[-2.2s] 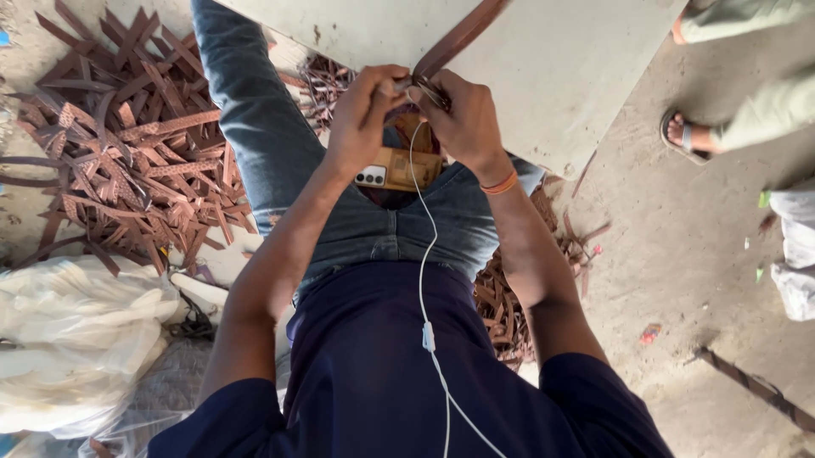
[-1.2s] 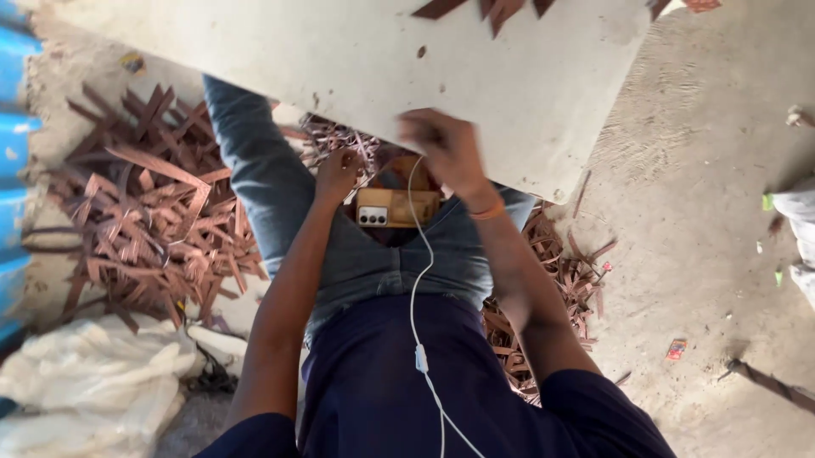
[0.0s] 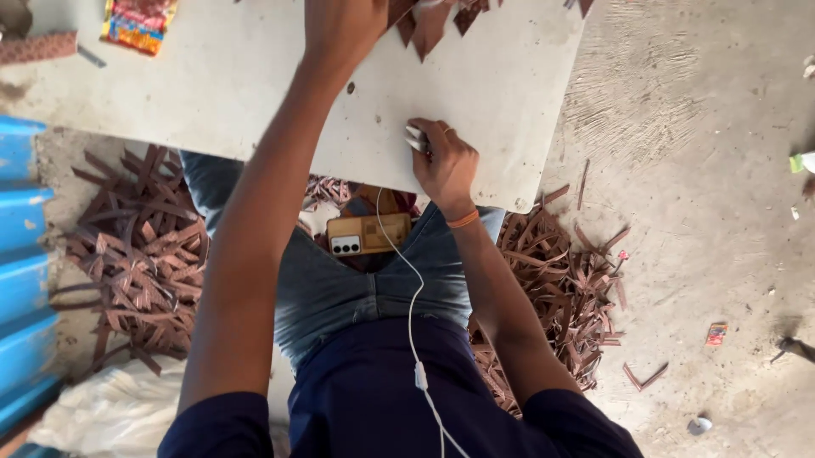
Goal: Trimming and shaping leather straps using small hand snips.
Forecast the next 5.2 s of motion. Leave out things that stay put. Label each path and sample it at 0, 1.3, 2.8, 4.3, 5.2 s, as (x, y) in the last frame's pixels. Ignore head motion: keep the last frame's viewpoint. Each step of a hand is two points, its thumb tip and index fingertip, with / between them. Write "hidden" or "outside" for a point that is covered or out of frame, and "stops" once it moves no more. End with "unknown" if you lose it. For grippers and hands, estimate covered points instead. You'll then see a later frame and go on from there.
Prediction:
small metal hand snips: (416, 139) (393, 180) (417, 182) (377, 152) (377, 154)
brown V-shaped leather strap: hidden (366, 139) (330, 132) (357, 130) (362, 133)
thin brown leather strip: hidden (332, 111) (358, 113) (352, 165) (339, 163)
right hand: (421, 143)/(415, 122) (376, 178)/(369, 167) (400, 174)/(404, 158) (375, 151)/(388, 144) (378, 152)/(385, 148)

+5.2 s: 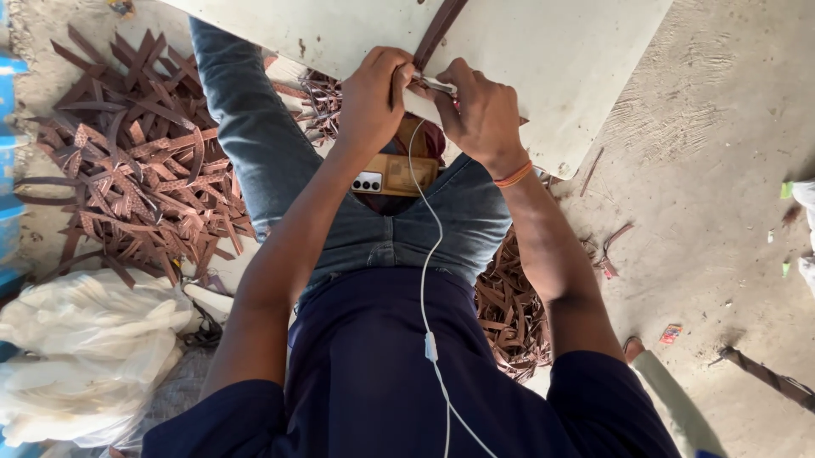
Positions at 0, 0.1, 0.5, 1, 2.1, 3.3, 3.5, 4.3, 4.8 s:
small metal hand snips: (437, 85) (436, 85) (429, 80) (434, 82) (428, 81) (424, 82) (418, 75) (424, 89) (424, 90)
thin brown leather strip: (392, 89) (393, 87) (388, 85) (391, 87) hidden (399, 120) (367, 92) (381, 103) (380, 101)
left hand: (406, 66)/(407, 64) (407, 66)/(407, 65) (406, 62)/(406, 62) (408, 66)/(408, 62) (404, 79)/(405, 76) (396, 88)/(396, 81) (382, 76)/(387, 78) stops
right hand: (439, 83)/(447, 80) (438, 84)/(447, 79) (430, 80)/(444, 81) (435, 85)/(448, 77) (430, 79)/(443, 81) (427, 84)/(439, 76) (424, 78)/(436, 74) (419, 90)/(438, 83) (420, 95)/(437, 83)

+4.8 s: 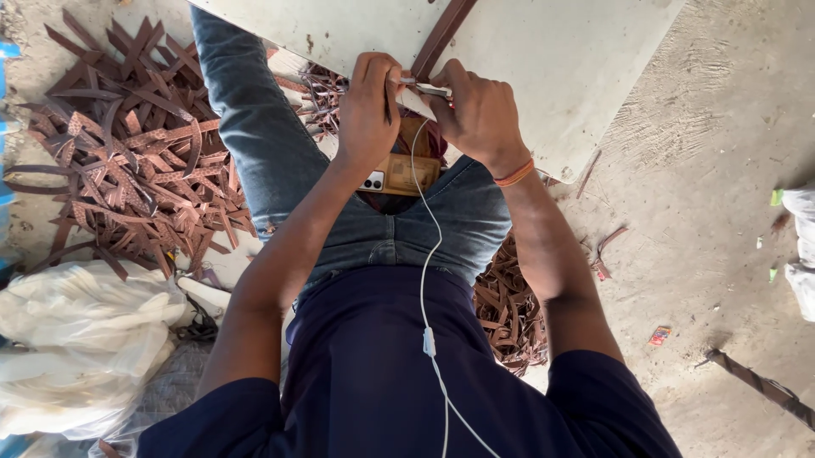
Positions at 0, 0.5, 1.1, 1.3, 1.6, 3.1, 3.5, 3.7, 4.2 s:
small metal hand snips: (432, 89) (435, 88) (427, 86) (425, 82) (430, 83) (419, 81) (421, 83) (420, 83) (417, 76)
thin brown leather strip: (387, 99) (388, 100) (388, 97) (379, 89) (391, 112) (370, 95) (369, 93) (358, 83) (359, 84)
left hand: (393, 75)/(393, 75) (394, 75)/(395, 75) (391, 74)/(392, 74) (387, 65)/(391, 69) (394, 83)/(397, 78) (379, 70)/(383, 68) (378, 68)/(384, 66) (368, 63)/(377, 65) (370, 68)/(380, 66)
right hand: (428, 94)/(446, 83) (428, 91)/(447, 83) (425, 88)/(443, 84) (426, 85)/(442, 83) (423, 84)/(442, 76) (416, 87)/(434, 71) (414, 88)/(433, 77) (417, 87)/(433, 80) (415, 78)/(433, 74)

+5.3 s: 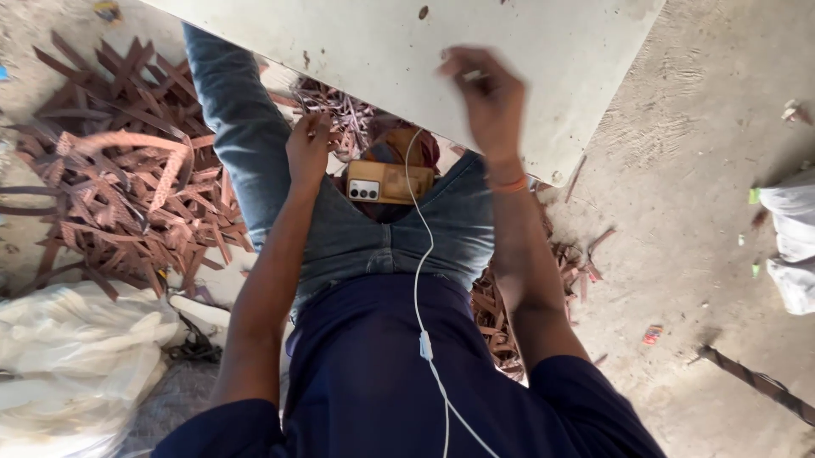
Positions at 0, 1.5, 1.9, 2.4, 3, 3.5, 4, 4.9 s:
small metal hand snips: (474, 79) (460, 120) (460, 115) hidden hidden (469, 160) (485, 141) (517, 113)
brown V-shaped leather strap: hidden (415, 118) (410, 121) (407, 116) (331, 79) (64, 209) hidden hidden
thin brown leather strip: hidden (409, 72) (422, 82) (437, 124) (481, 182) (479, 141) (479, 121) hidden
left hand: (324, 117)/(325, 115) (405, 122)/(409, 116) (403, 125)/(406, 119) (397, 112)/(405, 117) (310, 72)/(325, 68) (410, 162)/(415, 147) (420, 182)/(444, 163) (421, 69)/(418, 70)
right hand: (454, 71)/(449, 52) (433, 108)/(438, 90) (422, 119)/(426, 108) (407, 136)/(412, 129) (430, 168)/(439, 163) (457, 137)/(452, 146) (466, 125)/(453, 152) (494, 100)/(484, 104)

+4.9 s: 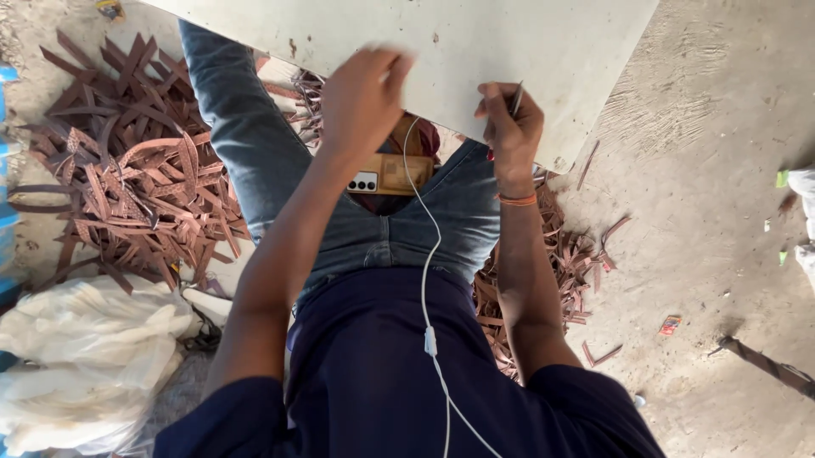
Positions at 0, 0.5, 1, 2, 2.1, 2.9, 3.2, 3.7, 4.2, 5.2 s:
small metal hand snips: (514, 104) (503, 117) (495, 119) (465, 118) (475, 115) (452, 61) (443, 78) (426, 69) stops
brown V-shaped leather strap: hidden hidden hidden (392, 69) (400, 58) (408, 36) (405, 46) (410, 43) (410, 39) (405, 47)
thin brown leather strip: hidden hidden hidden (415, 61) (433, 50) (347, 71) (387, 78) (394, 77) (386, 77) (369, 77)
right hand: (490, 90)/(480, 95) (479, 100)/(472, 100) (472, 100)/(465, 103) (448, 115)/(455, 109) (455, 114)/(462, 101) (414, 67)/(421, 60) (436, 79)/(448, 43) (426, 69)/(435, 60) (424, 63)/(433, 67) (424, 69)/(432, 57)

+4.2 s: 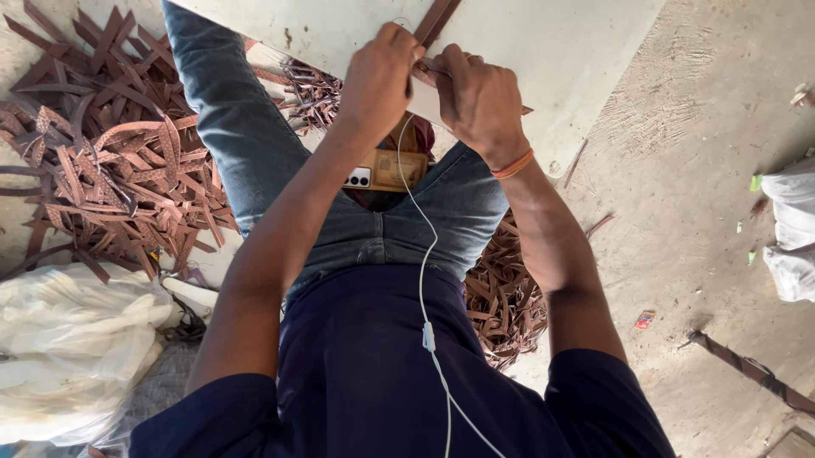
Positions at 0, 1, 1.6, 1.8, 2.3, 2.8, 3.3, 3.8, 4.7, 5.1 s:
small metal hand snips: (434, 67) (441, 69) (434, 69) (430, 65) (427, 64) (427, 62) (426, 64) (423, 64) (420, 63) (417, 60)
brown V-shaped leather strap: (425, 41) (422, 48) (422, 51) (420, 49) (419, 45) (417, 46) (414, 45) stops
thin brown leather strip: (400, 77) (383, 76) (383, 77) (368, 63) (392, 76) (381, 74) (365, 69) (375, 76) (375, 81) (339, 66)
left hand: (418, 54)/(410, 52) (397, 51)/(406, 48) (395, 53)/(407, 55) (393, 47)/(403, 53) (396, 52)/(396, 49) (388, 49)/(391, 55) (377, 50)/(383, 57) (380, 50)/(381, 55) (382, 55)/(381, 58) (344, 46)/(363, 49)
right hand: (439, 65)/(447, 69) (440, 71)/(449, 59) (435, 72)/(449, 64) (433, 69)/(445, 66) (423, 68)/(438, 59) (424, 64)/(440, 55) (417, 68)/(437, 56) (414, 68)/(435, 56) (415, 69)/(433, 57) (415, 61)/(430, 54)

